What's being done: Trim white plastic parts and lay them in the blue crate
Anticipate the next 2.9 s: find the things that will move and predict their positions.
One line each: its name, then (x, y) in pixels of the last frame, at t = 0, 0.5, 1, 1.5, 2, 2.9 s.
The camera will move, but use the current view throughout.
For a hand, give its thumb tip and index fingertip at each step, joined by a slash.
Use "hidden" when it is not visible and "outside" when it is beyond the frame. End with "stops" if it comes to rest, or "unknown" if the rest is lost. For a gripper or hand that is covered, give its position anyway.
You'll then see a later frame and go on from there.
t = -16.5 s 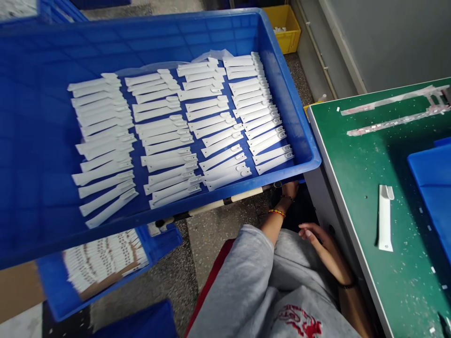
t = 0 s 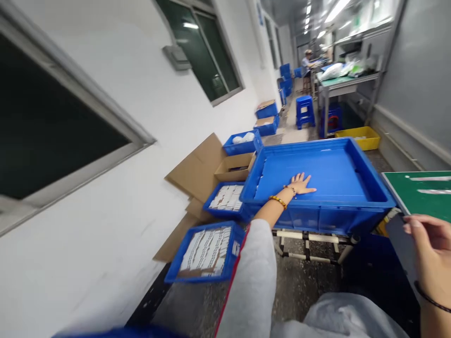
flat blue plastic divider sheet: (307, 176) (312, 177) (306, 179) (302, 176) (294, 171) (298, 172)
left hand: (316, 191)/(310, 177) (316, 191)/(311, 176) (319, 201)/(326, 185) (314, 198)/(324, 185) (323, 185)/(322, 175) (312, 194)/(325, 182)

